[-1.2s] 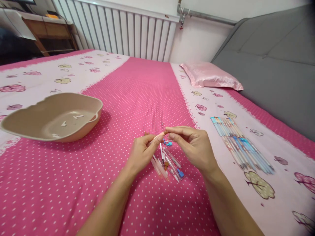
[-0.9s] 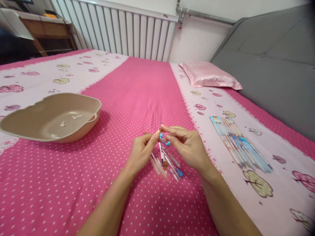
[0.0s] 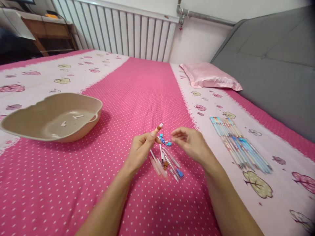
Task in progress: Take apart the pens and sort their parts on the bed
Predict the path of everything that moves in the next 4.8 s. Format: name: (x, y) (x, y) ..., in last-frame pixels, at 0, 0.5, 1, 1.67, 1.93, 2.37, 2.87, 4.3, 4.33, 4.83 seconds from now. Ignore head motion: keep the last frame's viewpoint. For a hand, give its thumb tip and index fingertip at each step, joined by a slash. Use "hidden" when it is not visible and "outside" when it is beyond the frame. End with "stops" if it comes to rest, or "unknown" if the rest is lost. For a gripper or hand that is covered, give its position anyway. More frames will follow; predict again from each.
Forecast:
peach pen barrel with brown end: (153, 135) (154, 136) (155, 143) stops
light blue pen topper: (169, 144) (173, 135) (178, 134) (175, 138) (174, 139) (174, 140) (176, 138) (174, 142) stops
short white pen insert: (161, 125) (162, 127) (169, 136) hidden hidden hidden hidden hidden hidden hidden
left hand: (157, 132)/(162, 145) (157, 132)/(160, 147) (162, 140)/(158, 152) (164, 142)/(153, 154) (163, 142)/(153, 154) (164, 143)/(153, 154) (162, 142)/(155, 153) (164, 146)/(157, 156) (164, 146)/(156, 156) (164, 144)/(154, 155)
right hand: (172, 138)/(170, 135) (171, 138)/(172, 136) (176, 137)/(174, 130) (173, 140)/(170, 134) (173, 141)/(170, 136) (172, 143)/(169, 138) (174, 140)/(171, 134) (173, 144)/(169, 141) stops

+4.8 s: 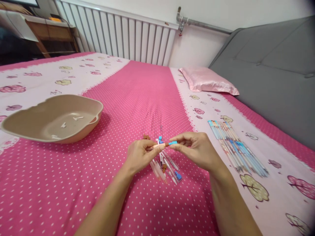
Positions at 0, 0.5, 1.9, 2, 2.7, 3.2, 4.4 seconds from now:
peach pen barrel with brown end: (155, 147) (150, 143) (142, 136) (139, 135) (146, 138) stops
light blue pen topper: (173, 143) (175, 134) (160, 140) (161, 139) (165, 136) (163, 139) hidden
short white pen insert: hidden (165, 140) (161, 145) stops
left hand: (163, 147)/(154, 157) (158, 143)/(154, 149) (148, 137)/(154, 140) (144, 135)/(152, 138) (146, 137)/(152, 132) (148, 140)/(156, 135) (149, 139)/(155, 134)
right hand: (171, 146)/(169, 142) (174, 132)/(174, 134) (160, 138)/(157, 139) (163, 136)/(161, 138) (163, 139)/(162, 131) (161, 140)/(158, 135) (163, 136)/(159, 137)

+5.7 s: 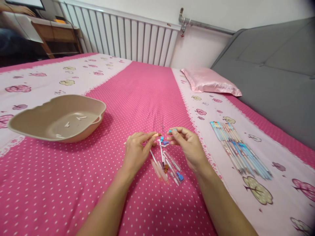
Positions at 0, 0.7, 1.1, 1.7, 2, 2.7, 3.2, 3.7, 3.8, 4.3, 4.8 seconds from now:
light blue pen topper: (170, 132) (174, 144) (174, 144) (176, 142) (178, 142) (179, 141) (170, 137) (167, 138) stops
short white pen insert: (164, 146) (164, 146) (164, 144) (163, 138) (162, 138) hidden hidden hidden hidden hidden hidden
right hand: (172, 131)/(171, 132) (165, 147)/(162, 145) (164, 144)/(163, 145) (164, 140)/(163, 142) (165, 139)/(164, 140) (164, 140)/(165, 134) (169, 138)/(168, 135) (166, 140)/(167, 136) (166, 140)/(167, 136) (167, 139)/(165, 136) (169, 140)/(165, 137)

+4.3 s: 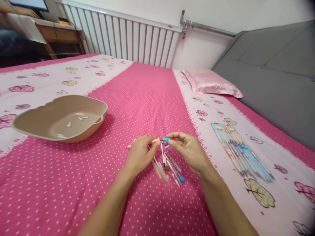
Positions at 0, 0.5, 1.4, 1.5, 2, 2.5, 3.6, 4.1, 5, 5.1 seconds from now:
peach pen barrel with brown end: (151, 142) (152, 143) (151, 142) (151, 141) (147, 139) (147, 138) hidden (145, 137) (149, 139) (149, 139)
light blue pen topper: (167, 140) (167, 140) (167, 141) (167, 141) (170, 137) (167, 140) (172, 143) (174, 143) (178, 142) (178, 143)
left hand: (160, 143)/(159, 144) (162, 143)/(162, 144) (163, 143)/(162, 141) (163, 143)/(161, 141) (157, 141)/(161, 137) (152, 139)/(160, 139) unknown
right hand: (168, 140)/(166, 137) (171, 141)/(166, 138) (169, 141)/(167, 139) (168, 140)/(167, 140) (172, 135)/(171, 136) (168, 137)/(166, 139) (165, 140)/(161, 135) (160, 145)/(157, 143) (164, 137)/(162, 134) (164, 137)/(162, 134)

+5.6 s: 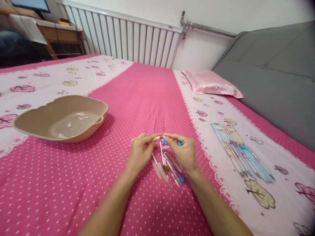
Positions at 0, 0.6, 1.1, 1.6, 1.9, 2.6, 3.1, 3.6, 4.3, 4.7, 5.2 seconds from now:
light blue pen topper: (180, 144) (180, 139) (171, 137) (168, 138) (167, 139) (170, 141) (173, 143) (170, 141) (171, 136) (165, 140) (167, 136)
left hand: (156, 141)/(161, 135) (157, 141)/(161, 135) (156, 142)/(160, 136) (156, 142)/(161, 137) (157, 142)/(162, 137) (159, 144)/(164, 139) (165, 145)/(167, 143) (162, 143)/(163, 142) (160, 142)/(161, 141) (158, 143)/(164, 144) (152, 139)/(159, 136)
right hand: (165, 138)/(163, 134) (171, 135)/(168, 129) (171, 138)/(172, 135) (169, 138)/(168, 137) (168, 140)/(168, 137) (170, 135)/(173, 147) (171, 134)/(178, 153) (174, 133)/(169, 143) (173, 134)/(171, 137) (166, 139)/(165, 139) (171, 134)/(168, 135)

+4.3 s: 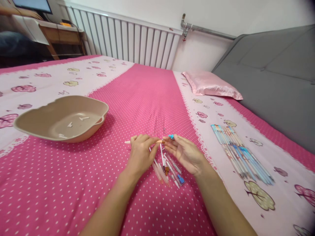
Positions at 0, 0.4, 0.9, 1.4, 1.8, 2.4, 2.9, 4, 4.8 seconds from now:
peach pen barrel with brown end: (149, 142) (147, 139) (149, 139) (150, 139) (151, 140) (157, 141) (160, 142) (162, 144) (158, 141)
light blue pen topper: (171, 137) (165, 140) (168, 136) (167, 138) (168, 139) (172, 139) (175, 134) (174, 133) (183, 140)
left hand: (160, 143)/(162, 142) (159, 144)/(165, 145) (153, 140)/(159, 137) (153, 140)/(159, 136) (156, 142)/(161, 137) (158, 144)/(162, 138) (162, 144)/(167, 142) (164, 147)/(166, 145) (160, 145)/(162, 142)
right hand: (173, 135)/(171, 138) (166, 139)/(165, 140) (171, 134)/(168, 136) (168, 139)/(165, 135) (169, 136)/(165, 145) (165, 141)/(163, 139) (169, 138)/(167, 136) (170, 138)/(168, 132) (183, 132)/(182, 135)

